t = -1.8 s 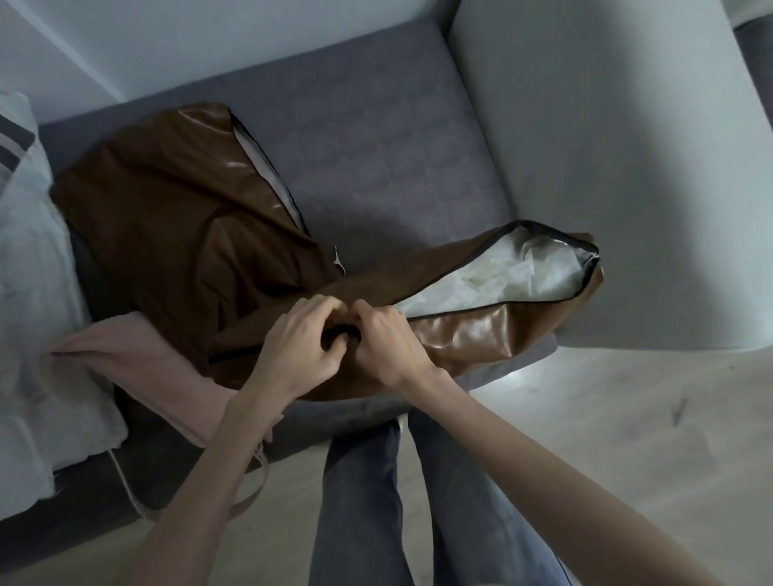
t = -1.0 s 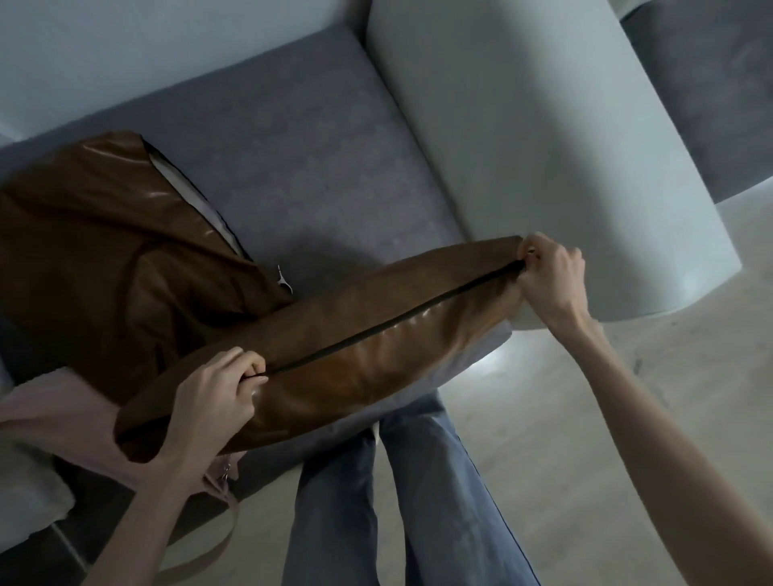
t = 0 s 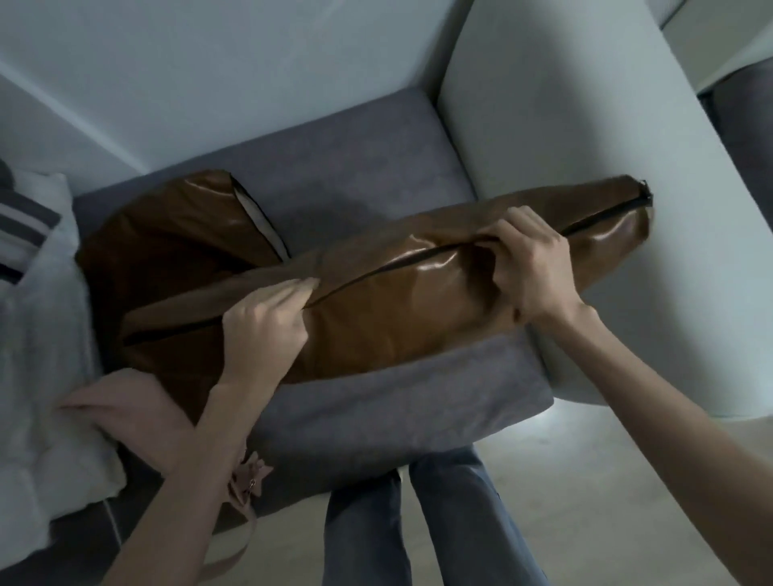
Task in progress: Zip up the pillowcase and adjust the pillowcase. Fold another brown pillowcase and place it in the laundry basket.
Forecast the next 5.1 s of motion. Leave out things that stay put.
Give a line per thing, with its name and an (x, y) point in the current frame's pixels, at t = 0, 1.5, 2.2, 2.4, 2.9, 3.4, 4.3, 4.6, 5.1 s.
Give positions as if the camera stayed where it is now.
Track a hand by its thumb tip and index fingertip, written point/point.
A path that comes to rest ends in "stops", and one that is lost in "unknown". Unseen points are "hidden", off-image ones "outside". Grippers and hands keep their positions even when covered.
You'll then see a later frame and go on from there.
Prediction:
brown leather pillow with zipper: (393, 290) (390, 308) (393, 310) (394, 316) (419, 308) stops
empty brown leather pillowcase: (175, 248) (175, 248) (175, 248) (175, 248) (175, 248) (183, 300) (202, 304) (157, 311) (151, 310)
left hand: (286, 295)/(306, 283) (326, 237)/(316, 224) (349, 294)/(343, 273) (359, 317)/(357, 296) (304, 341)/(306, 324) (154, 378)/(139, 364) (171, 345)/(158, 341) (80, 322)/(70, 322) outside
right hand: (503, 240)/(489, 239) (431, 236)/(437, 221) (453, 296)/(460, 274) (456, 317)/(463, 296) (383, 316)/(367, 292) (252, 305)/(247, 290) (259, 267)/(271, 253) (195, 244)/(199, 243) (223, 216)/(258, 164)

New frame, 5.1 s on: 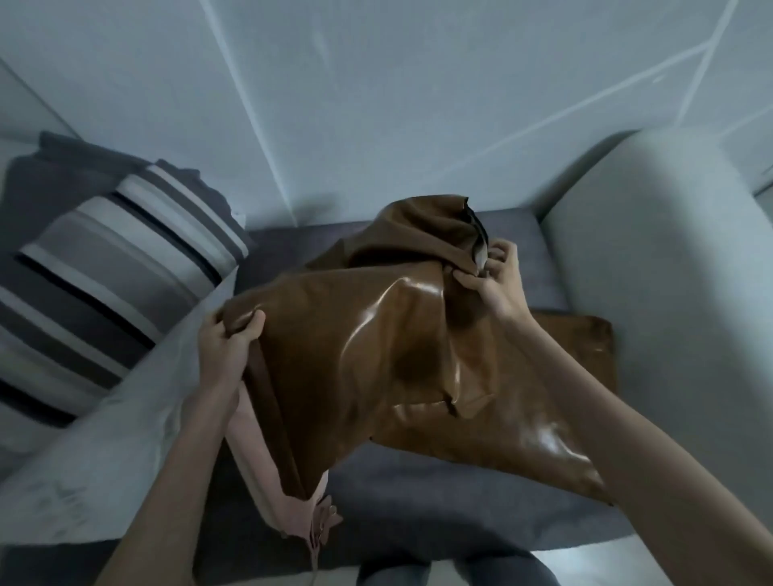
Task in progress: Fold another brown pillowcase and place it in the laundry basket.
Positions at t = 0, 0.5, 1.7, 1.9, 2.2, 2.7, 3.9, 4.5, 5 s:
empty brown leather pillowcase: (368, 332) (421, 294) outside outside outside outside outside outside outside
left hand: (263, 312)/(249, 302) (327, 179)/(333, 180) unknown
right hand: (453, 278)/(483, 249) (758, 253)/(747, 277) unknown

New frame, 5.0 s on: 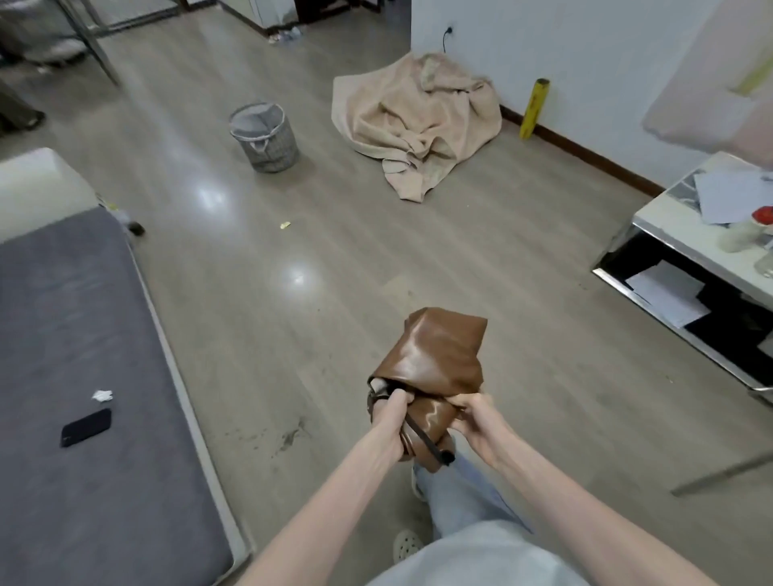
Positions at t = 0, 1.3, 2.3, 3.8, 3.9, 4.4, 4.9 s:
empty brown leather pillowcase: (429, 381) (319, 113) (268, 54) (233, 50) (235, 55) (245, 84) (254, 105)
left hand: (413, 401)/(415, 398) (305, 93)/(313, 118) (254, 46)/(267, 63) (231, 43)/(235, 59) (233, 50)/(237, 63) (245, 80)/(247, 88) (245, 107)/(245, 110)
right hand: (445, 405)/(443, 387) (332, 123)/(331, 118) (277, 52)/(276, 55) (236, 46)/(238, 55) (238, 50)/(242, 61) (250, 81)/(250, 88) (265, 104)/(266, 105)

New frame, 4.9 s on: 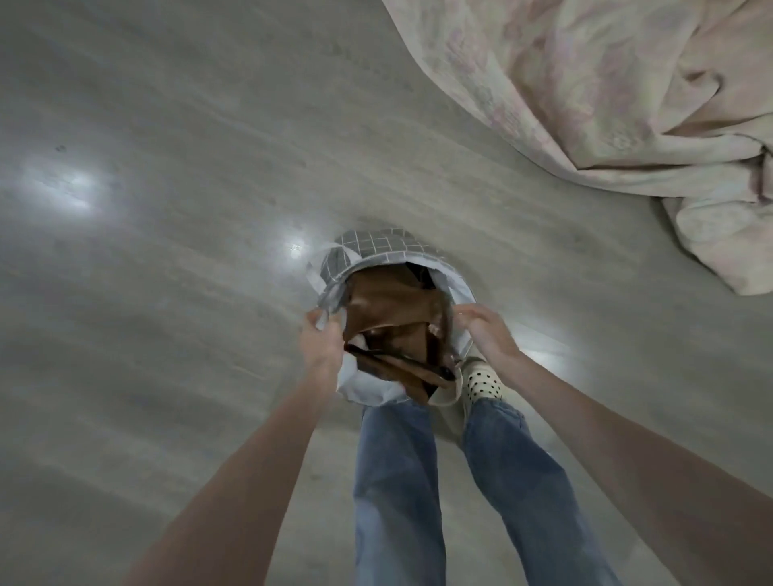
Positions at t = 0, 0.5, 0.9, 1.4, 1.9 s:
empty brown leather pillowcase: (396, 329) (397, 336) (392, 331) (401, 333) (411, 312)
gray checked laundry basket: (393, 317) (395, 321) (394, 329) (398, 341) (391, 322)
left hand: (336, 318)/(327, 315) (332, 370)/(306, 349) (305, 347)/(307, 357) (276, 350)/(273, 352) (276, 335)/(272, 323)
right hand: (459, 324)/(448, 311) (467, 342)/(485, 321) (487, 317)/(484, 322) (519, 330)/(517, 325) (514, 345)/(512, 325)

